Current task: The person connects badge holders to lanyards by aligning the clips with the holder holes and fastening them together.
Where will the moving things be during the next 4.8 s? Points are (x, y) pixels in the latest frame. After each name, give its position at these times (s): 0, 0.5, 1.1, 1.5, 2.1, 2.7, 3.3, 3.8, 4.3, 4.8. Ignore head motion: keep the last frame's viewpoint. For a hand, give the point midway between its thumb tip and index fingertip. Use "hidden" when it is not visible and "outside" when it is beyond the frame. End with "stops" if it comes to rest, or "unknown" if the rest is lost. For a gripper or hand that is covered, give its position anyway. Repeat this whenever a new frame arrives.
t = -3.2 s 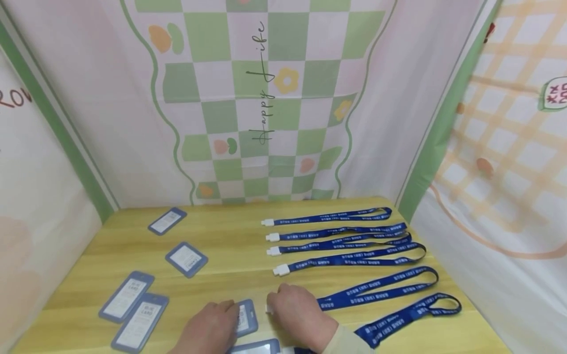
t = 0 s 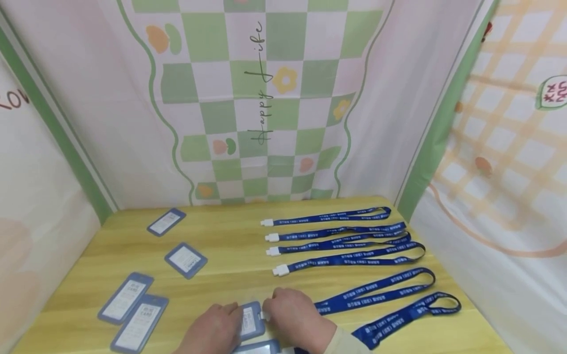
left hand: (253, 327) (253, 329) (253, 331) (254, 329) (254, 331) (254, 331) (253, 329) (256, 328) (265, 332) (265, 333)

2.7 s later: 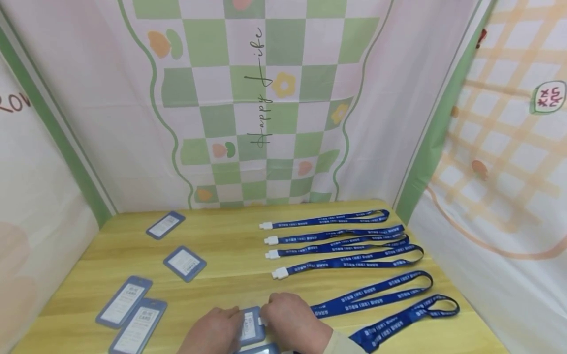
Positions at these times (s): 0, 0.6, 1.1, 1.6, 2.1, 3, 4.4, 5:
blue badge holder: (245, 326) (245, 327) (245, 327) (248, 328) (249, 329) (251, 332) (254, 339) (254, 340)
left hand: (253, 334) (252, 332) (255, 331) (265, 335) (264, 336) (268, 340) (274, 353) (275, 353)
right hand: (272, 334) (274, 329) (275, 324) (280, 322) (282, 324) (284, 329) (287, 340) (282, 353)

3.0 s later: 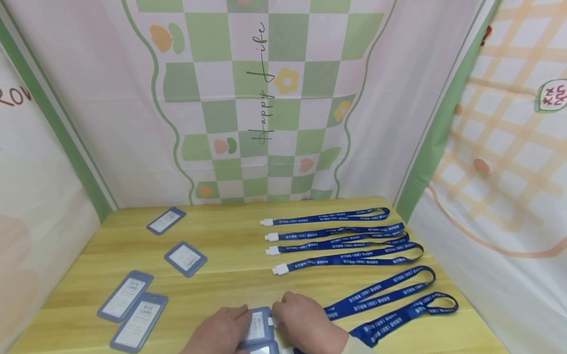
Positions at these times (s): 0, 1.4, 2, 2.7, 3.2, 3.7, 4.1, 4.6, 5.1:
left hand: (268, 336) (274, 348) stops
right hand: (284, 325) (287, 335) (282, 348) (286, 335) (288, 314) (294, 283) (293, 268) stops

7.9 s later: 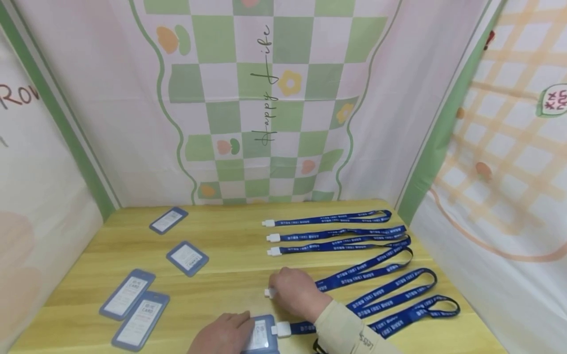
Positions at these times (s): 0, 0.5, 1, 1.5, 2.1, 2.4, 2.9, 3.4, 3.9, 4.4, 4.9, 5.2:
blue badge holder: (142, 321) (142, 321) (142, 321) (142, 321) (142, 321) (142, 319) (142, 319) (145, 318) (152, 316) (163, 314) (171, 310) (177, 308)
left hand: (273, 346) (268, 341) (248, 327) (220, 314) (188, 321) (178, 329) (171, 333) (172, 331) (172, 339) (181, 324) (188, 319) (193, 315)

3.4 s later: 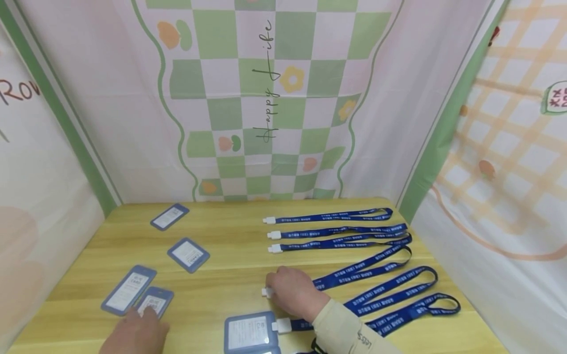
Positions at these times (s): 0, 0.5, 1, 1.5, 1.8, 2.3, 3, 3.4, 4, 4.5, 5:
blue badge holder: (146, 314) (154, 312) (164, 310) (173, 306) (178, 304) (184, 303) (190, 301) (194, 301) (199, 300) (203, 298) (207, 298)
left hand: (173, 327) (173, 334) (182, 320) (189, 315) (194, 311) (198, 311) (203, 308) (206, 306) (210, 304) (214, 301) (218, 300)

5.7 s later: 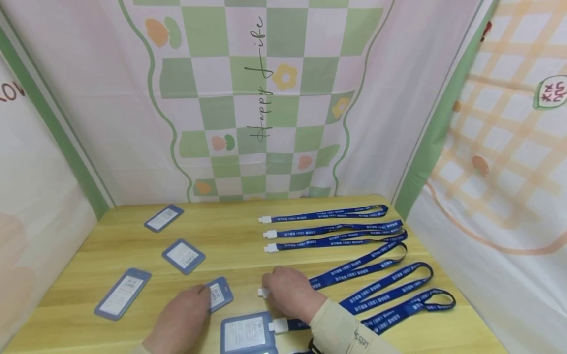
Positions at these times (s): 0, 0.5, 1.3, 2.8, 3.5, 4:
blue badge holder: (207, 298) (209, 298) (214, 296) (222, 296) (225, 297) (228, 297)
left hand: (220, 300) (222, 298) (226, 296) (235, 300) stops

